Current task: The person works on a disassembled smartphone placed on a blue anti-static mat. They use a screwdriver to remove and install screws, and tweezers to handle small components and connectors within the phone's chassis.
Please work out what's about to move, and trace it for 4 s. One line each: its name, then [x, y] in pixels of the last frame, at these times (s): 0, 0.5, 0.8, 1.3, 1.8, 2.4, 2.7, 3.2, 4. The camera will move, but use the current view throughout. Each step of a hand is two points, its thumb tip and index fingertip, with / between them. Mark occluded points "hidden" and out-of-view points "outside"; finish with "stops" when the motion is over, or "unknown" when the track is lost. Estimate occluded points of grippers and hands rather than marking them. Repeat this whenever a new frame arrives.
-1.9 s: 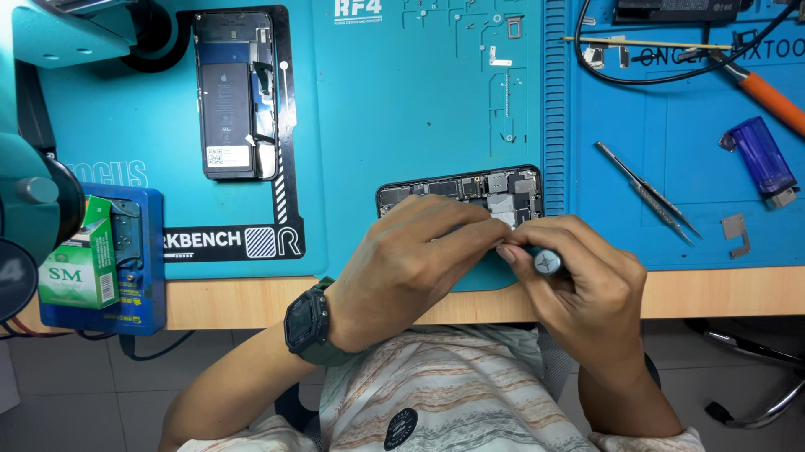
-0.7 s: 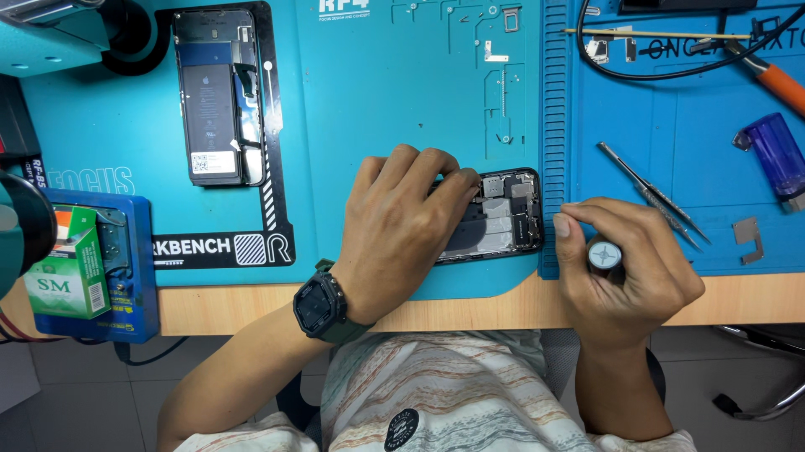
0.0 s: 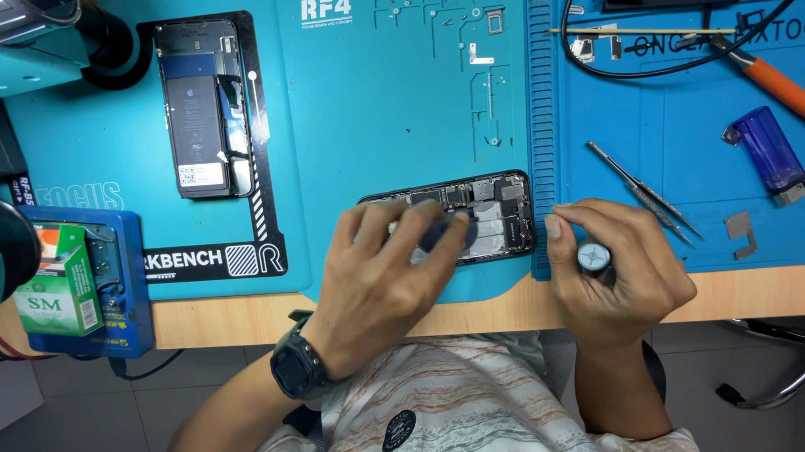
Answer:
dark precision screwdriver: [592, 259] [602, 270] [601, 271] [682, 326] [730, 268] [546, 120] [547, 136] [545, 150] [540, 167]
tiny screw: [407, 129] [407, 129] [407, 129] [407, 129] hidden hidden hidden [442, 166] [440, 168]
left hand: [446, 228]/[461, 217] [451, 230]/[469, 209] [452, 231]/[468, 208] [424, 222]/[447, 214] [399, 122]/[406, 103] [399, 143]/[331, 109] [407, 154]/[367, 118] [417, 164]/[383, 130] [413, 163]/[377, 133]
right hand: [555, 212]/[563, 209] [570, 219]/[576, 215] [569, 219]/[575, 217] [628, 286]/[666, 294] [695, 242]/[772, 250] [509, 121]/[602, 95] [511, 135]/[604, 116] [504, 154]/[601, 124] [496, 159]/[588, 146]

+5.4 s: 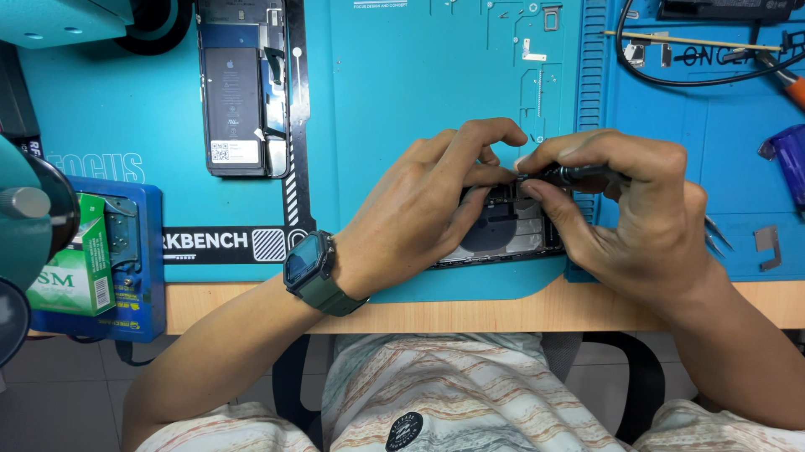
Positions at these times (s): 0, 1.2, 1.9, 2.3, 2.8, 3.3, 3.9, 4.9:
dark precision screwdriver: [572, 173] [770, 164] [751, 161] [738, 160] stops
knurled metal tweezers: [707, 225] [707, 225] [732, 152] [634, 135] [620, 151] [618, 153] [622, 122] [640, 131]
left hand: [478, 186]/[514, 146] [504, 240]/[483, 218] [487, 204]/[487, 201] [483, 199]/[483, 202] [480, 201]/[486, 200] [479, 202]/[487, 205] [489, 178]/[496, 183] [494, 183]/[500, 185]
right hand: [525, 187]/[581, 153] [743, 162]/[775, 120] [709, 168]/[728, 140] [563, 175]/[602, 149] [543, 192]/[570, 171] [540, 193]/[568, 174] [562, 168]/[595, 146] [581, 168]/[617, 148]

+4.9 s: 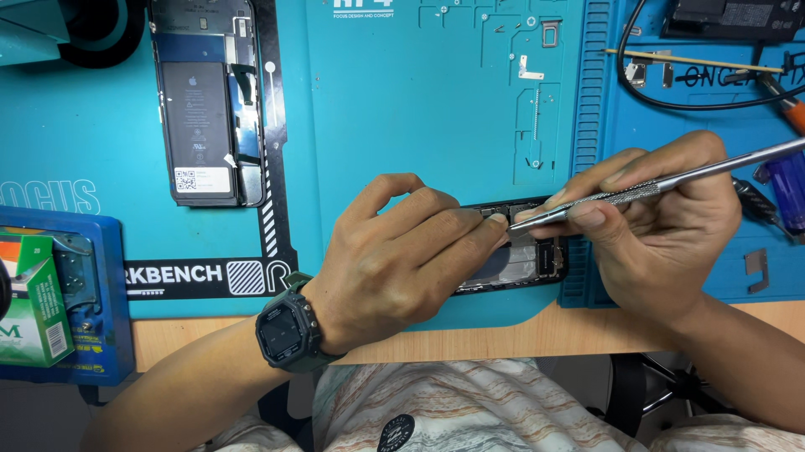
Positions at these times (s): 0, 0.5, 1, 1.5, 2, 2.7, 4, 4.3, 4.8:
knurled metal tweezers: [657, 187] [659, 193] [659, 197] [660, 198] [635, 193] [616, 218] [634, 186] [606, 158] [606, 158]
left hand: [491, 224]/[496, 224] [492, 225]/[496, 221] [493, 225]/[497, 222] [505, 230]/[496, 208] [483, 235]/[469, 263] [479, 228]/[469, 244] [472, 217]/[476, 216] [468, 219]/[470, 220] [470, 222]/[465, 227]
right hand: [583, 203]/[620, 182] [581, 208]/[625, 182] [575, 211]/[621, 187] [580, 204]/[633, 185] [534, 205]/[562, 202] [519, 217]/[560, 203] [626, 219]/[650, 165] [718, 189]/[742, 151] [589, 227]/[669, 175]

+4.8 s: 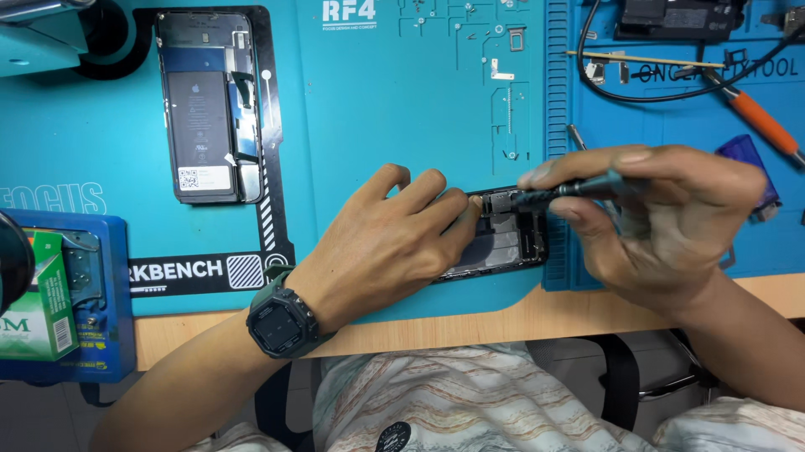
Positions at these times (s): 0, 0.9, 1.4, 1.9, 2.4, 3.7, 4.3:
dark precision screwdriver: hidden [532, 145] [519, 181] [480, 238] [462, 250] hidden hidden
left hand: [457, 208]/[453, 213] [459, 211]/[465, 198] [467, 210]/[448, 218] [465, 224]/[446, 249] [458, 218]/[446, 244] [472, 250]/[446, 250] [469, 242]/[455, 242]
right hand: [563, 201]/[624, 144] [545, 212]/[568, 180] [517, 214]/[548, 214] [488, 209]/[503, 196] [515, 207]/[537, 208] [494, 182]/[484, 201] [520, 190]/[511, 204]

